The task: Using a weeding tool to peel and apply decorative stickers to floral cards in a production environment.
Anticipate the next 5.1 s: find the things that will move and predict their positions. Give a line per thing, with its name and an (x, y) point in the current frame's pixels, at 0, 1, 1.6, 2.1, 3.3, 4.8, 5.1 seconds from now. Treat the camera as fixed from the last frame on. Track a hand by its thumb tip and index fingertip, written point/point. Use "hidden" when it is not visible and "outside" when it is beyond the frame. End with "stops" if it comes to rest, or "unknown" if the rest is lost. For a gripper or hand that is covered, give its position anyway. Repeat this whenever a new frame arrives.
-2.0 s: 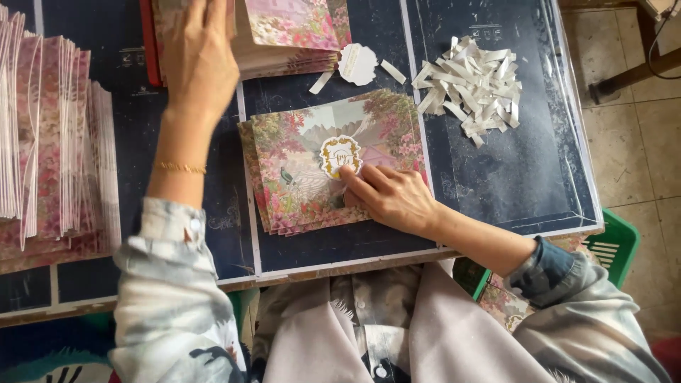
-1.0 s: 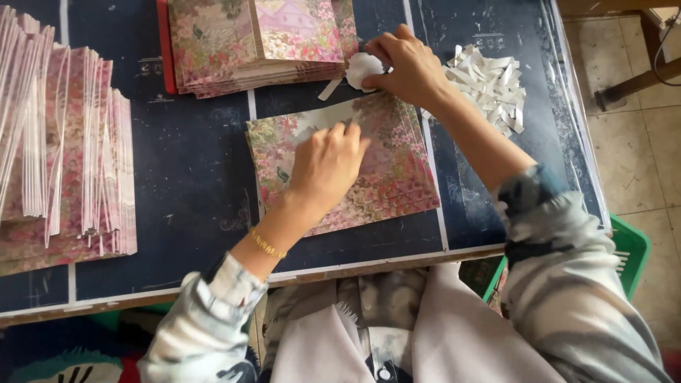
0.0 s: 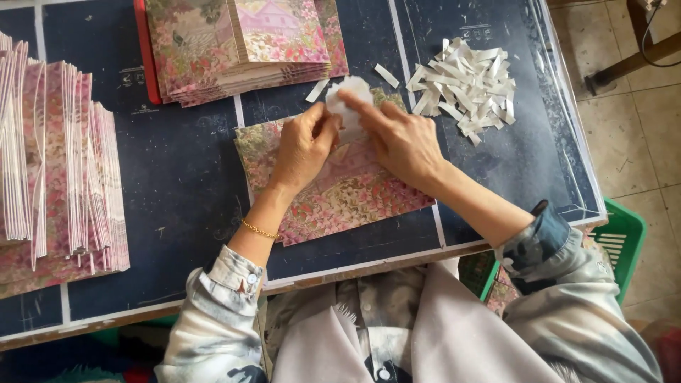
pink craft knife: (378, 77) (371, 111) (347, 135) (343, 130) (339, 211) hidden (418, 30)
floral gatefold card: (238, 30) (238, 30) (238, 30) (238, 30) (295, 95) (329, 160) (332, 161)
scalloped gold monogram sticker: (349, 100) (340, 132) (326, 157) (325, 156) (329, 163) hidden hidden
left hand: (340, 118)/(338, 136) (294, 97)/(308, 96) (293, 109)/(293, 92) (307, 169)/(302, 123) (262, 122)/(249, 71) (338, 123)/(327, 139) (340, 121)/(327, 137)
right hand: (367, 120)/(345, 89) (362, 129)/(383, 131) (342, 150)/(362, 146) (342, 154)/(336, 134) (338, 202)/(331, 184) outside (408, 59)/(399, 12)

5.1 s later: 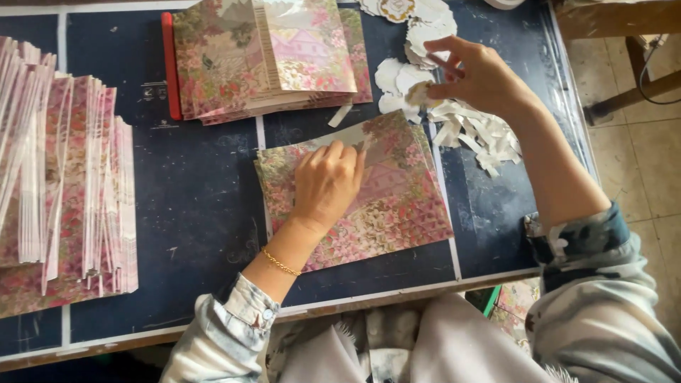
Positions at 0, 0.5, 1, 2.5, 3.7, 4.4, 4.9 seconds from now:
pink craft knife: (445, 66) (425, 79) (388, 160) hidden (359, 149) (494, 108) (410, 158)
scalloped gold monogram sticker: (419, 94) (415, 99) (384, 141) (381, 137) (359, 130) (451, 135) (384, 173)
left hand: (365, 151)/(350, 166) (368, 151)/(357, 146) (372, 135)/(375, 150) (373, 146)/(378, 122) (344, 134)/(354, 102) (353, 132)/(373, 118) (337, 100)/(342, 109)
right hand: (434, 93)/(427, 47) (412, 114)/(437, 86) (392, 147)/(403, 154) (411, 123)/(401, 100) (350, 158)/(367, 139) (465, 138)/(470, 124) (395, 171)/(392, 174)

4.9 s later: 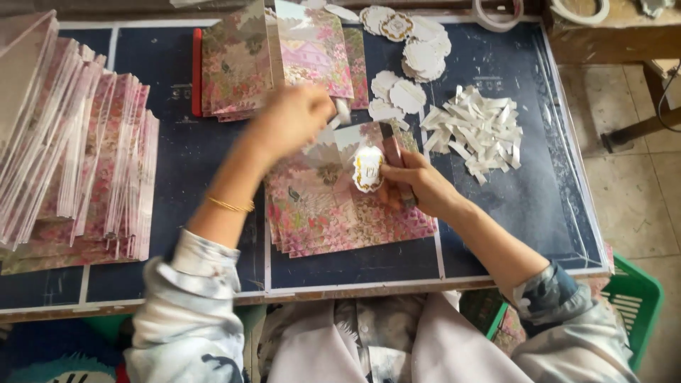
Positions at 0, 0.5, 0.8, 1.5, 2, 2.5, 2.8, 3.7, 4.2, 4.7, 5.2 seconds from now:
pink craft knife: (394, 157) (394, 162) (392, 166) (384, 149) (369, 156) (366, 157) (363, 160) (341, 186) (335, 202) (359, 183) (382, 165)
floral gatefold card: (277, 59) (277, 59) (277, 59) (277, 59) (277, 59) (277, 59) (277, 59) (280, 80) (317, 95) (337, 172) (349, 189)
scalloped gold monogram sticker: (368, 169) (368, 174) (364, 175) (356, 170) (344, 178) (343, 178) (342, 180) (338, 178) (338, 178) hidden hidden
left hand: (326, 100)/(331, 109) outside outside (331, 156)/(325, 134) (325, 156)/(330, 127) (333, 177)/(325, 138) (334, 181)/(326, 140) (259, 92)/(220, 49) (227, 83)/(223, 89) (271, 188)/(253, 154) (361, 192)/(354, 150)
right hand: (379, 168)/(378, 172) (379, 173)/(379, 176) (375, 173)/(379, 180) (371, 167)/(374, 166) (360, 176)/(364, 166) (354, 178)/(354, 167) (358, 177)/(359, 170) (337, 194)/(347, 182) (345, 201)/(347, 183) (391, 193)/(391, 181) (375, 175)/(385, 174)

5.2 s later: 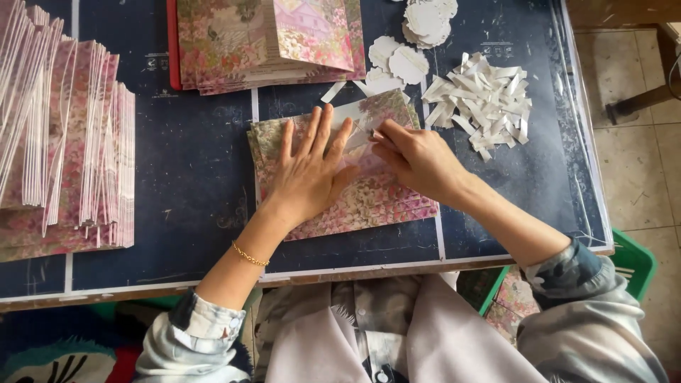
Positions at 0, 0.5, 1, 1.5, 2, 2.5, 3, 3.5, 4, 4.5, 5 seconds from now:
pink craft knife: (381, 139) (340, 177) (341, 183) (338, 187) (371, 145) (364, 133) (357, 123) (363, 122) (362, 129) (359, 128) (347, 141)
scalloped gold monogram sticker: (409, 65) (409, 65) (409, 65) (412, 41) (344, 85) (361, 101) (357, 100) (337, 146) (336, 152) stops
left hand: (359, 168)/(351, 123) (322, 148)/(332, 112) (383, 60)/(389, 58) (393, 44)/(401, 16) (334, 99)/(327, 67) (347, 116)/(348, 78) (345, 109)/(350, 83) (302, 118)/(301, 77) (295, 132)/(304, 91) (320, 166)/(311, 115) (322, 168)/(323, 154)
right hand: (373, 150)/(384, 148) (338, 183)/(334, 161) (336, 180)/(338, 160) (346, 177)/(340, 158) (370, 160)/(359, 141) (411, 93)/(390, 58) (365, 124)/(375, 112) (349, 143)/(384, 139) (346, 154)/(353, 137) (345, 154)/(346, 137) (346, 153)/(347, 148)

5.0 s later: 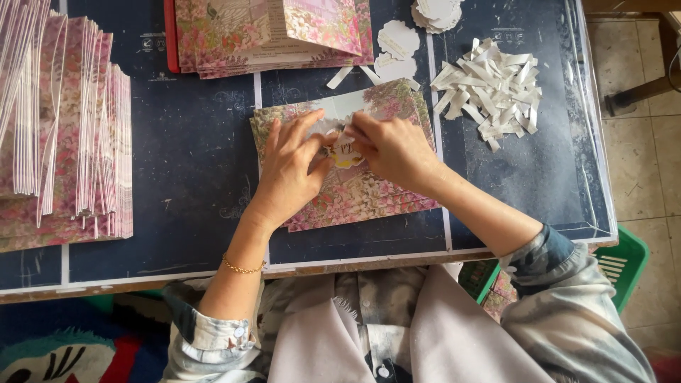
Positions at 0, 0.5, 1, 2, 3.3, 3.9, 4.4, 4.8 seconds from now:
pink craft knife: (356, 133) (355, 166) (410, 216) outside (415, 70) (391, 95) (372, 113) (418, 115)
floral gatefold card: (271, 23) (276, 12) (341, 137) (348, 153) stops
floral gatefold card: hidden hidden (313, 28) outside (245, 1) stops
scalloped gold monogram sticker: (398, 39) (398, 39) (398, 39) hidden (380, 75) (382, 84) (372, 95) (390, 131)
left hand: (331, 161)/(332, 146) (242, 34)/outside (316, 168)/(310, 126) (370, 120)/(378, 114) (366, 92)/(361, 109) (368, 105)/(363, 119) (362, 108)/(366, 122) (321, 104)/(318, 84)
right hand: (356, 145)/(356, 140) (359, 163)/(354, 144) (407, 214)/(409, 214) outside/(379, 14) (391, 85)/(410, 85) (451, 74)/(443, 46) (384, 111)/(389, 109) (397, 132)/(401, 142)

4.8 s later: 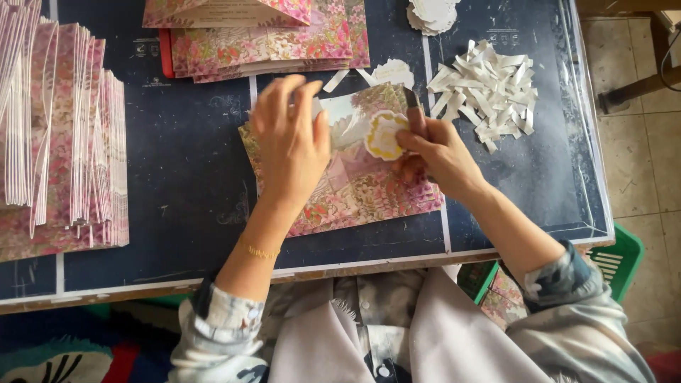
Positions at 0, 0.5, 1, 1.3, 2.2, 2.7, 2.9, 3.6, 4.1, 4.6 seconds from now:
pink craft knife: (416, 119) (390, 121) (377, 131) (369, 129) (363, 135) (349, 166) (348, 172) (461, 184) (398, 130) (399, 40)
floral gatefold card: (228, 11) (228, 11) (228, 11) (228, 11) (228, 11) (231, 6) outside (346, 131) (356, 158) (349, 158)
scalloped gold monogram sticker: (387, 135) (364, 141) (352, 151) (350, 150) (348, 154) (346, 146) (346, 146) hidden hidden hidden
left hand: (318, 109)/(315, 89) (338, 137)/(323, 107) (323, 139)/(326, 121) (339, 154)/(330, 122) (337, 157)/(340, 138) outside (218, 14)/outside (250, 155)/(253, 134) (365, 167)/(362, 123) (372, 164)/(370, 117)
right hand: (395, 137)/(399, 146) (378, 140)/(388, 132) (366, 147)/(366, 132) (367, 149)/(361, 124) (367, 149)/(367, 139) (352, 163)/(354, 156) (354, 163)/(354, 152) (429, 156)/(413, 139) (393, 140)/(413, 139) (387, 82)/(414, 57)

